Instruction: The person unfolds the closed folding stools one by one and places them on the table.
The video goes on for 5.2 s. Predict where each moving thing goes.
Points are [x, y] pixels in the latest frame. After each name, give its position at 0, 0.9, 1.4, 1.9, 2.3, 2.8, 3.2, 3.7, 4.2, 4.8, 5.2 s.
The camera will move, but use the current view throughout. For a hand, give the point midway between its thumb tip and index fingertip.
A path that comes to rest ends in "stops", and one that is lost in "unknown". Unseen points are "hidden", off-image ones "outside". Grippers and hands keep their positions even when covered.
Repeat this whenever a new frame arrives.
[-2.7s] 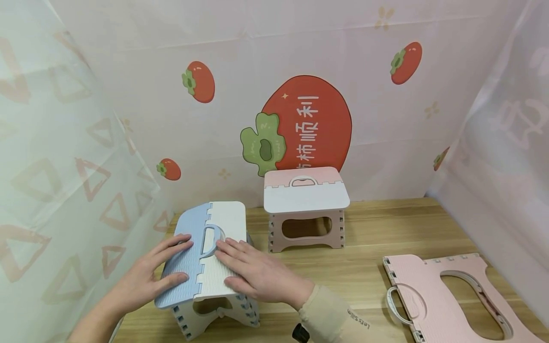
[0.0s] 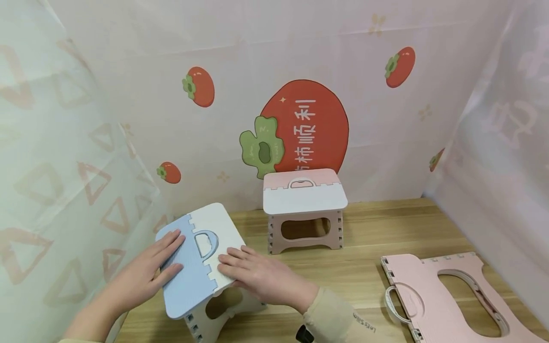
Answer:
blue and white folding stool: [206, 269] [200, 266] [199, 252] [200, 238] [204, 231] [208, 226] [210, 222] [213, 219] stops
left hand: [178, 254] [171, 278] [181, 266] [190, 245] [196, 233] [200, 228] [203, 223] [206, 218] [206, 216] [207, 220] [212, 228]
right hand: [220, 279] [229, 263] [220, 276] [226, 265] [232, 250] [236, 241] [238, 236] [240, 232] [241, 231] [253, 243] [283, 253]

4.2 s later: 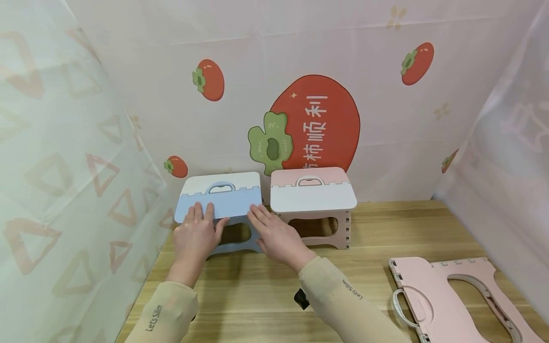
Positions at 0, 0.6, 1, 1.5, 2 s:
left hand: [213, 212] [214, 217] [219, 225] [249, 244] [283, 258]
right hand: [248, 228] [260, 241] [291, 252] [345, 264] [400, 284]

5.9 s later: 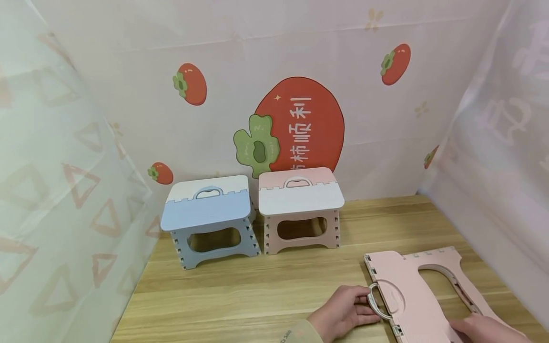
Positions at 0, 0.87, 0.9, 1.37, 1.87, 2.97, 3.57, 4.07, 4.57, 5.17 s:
pink and white folding stool: [430, 297] [419, 294] [418, 294] [409, 281] [404, 274] [406, 269] [407, 267] [406, 265] [404, 262] [402, 261]
left hand: [372, 293] [364, 284] [363, 282] [361, 262] [360, 250] [363, 238] [365, 234] [365, 231] [364, 228] [364, 226]
right hand: outside [442, 341] [441, 339] [434, 324] [425, 317] [422, 315] [420, 310] [419, 310] [414, 305] [412, 304]

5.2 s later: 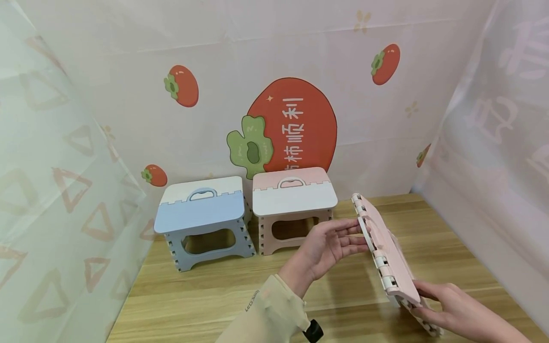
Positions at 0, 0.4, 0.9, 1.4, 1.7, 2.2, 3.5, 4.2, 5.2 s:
pink and white folding stool: [393, 258] [391, 257] [390, 257] [388, 257] [386, 256] [384, 255] [379, 253] stops
left hand: [356, 224] [356, 221] [356, 220] [357, 218] [357, 216] [357, 214] [357, 209] [357, 207] [363, 209]
right hand: [404, 301] [402, 300] [399, 299] [397, 299] [396, 298] [394, 297] [385, 297] [377, 297] [373, 299]

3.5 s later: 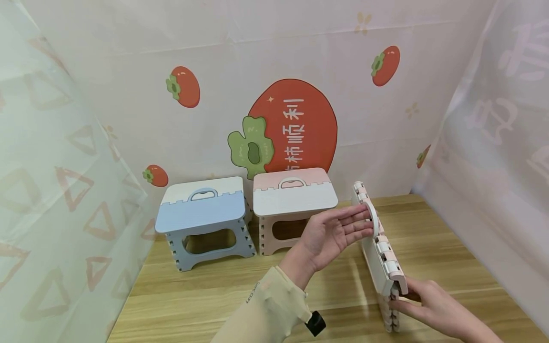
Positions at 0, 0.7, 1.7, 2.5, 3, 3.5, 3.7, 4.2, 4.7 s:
left hand: [357, 209] [357, 207] [363, 209] [351, 244] [360, 284] [365, 299] [366, 299] [372, 294] [367, 294]
right hand: [385, 297] [377, 296] [373, 299] stops

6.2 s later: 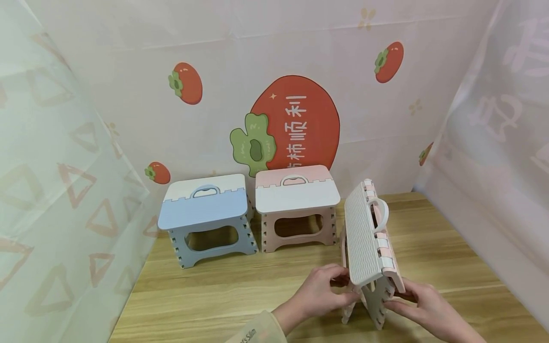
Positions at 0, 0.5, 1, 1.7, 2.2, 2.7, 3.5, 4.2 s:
pink and white folding stool: [372, 250] [375, 251] [377, 252] [381, 254] [382, 254] [383, 253] [382, 250] [383, 248]
left hand: [355, 290] [355, 291] [355, 292] [355, 292] [355, 292] [353, 290] [349, 282] [347, 280]
right hand: [379, 295] [384, 295] [390, 297] [398, 300] [403, 302] [406, 300] [408, 295] [408, 292]

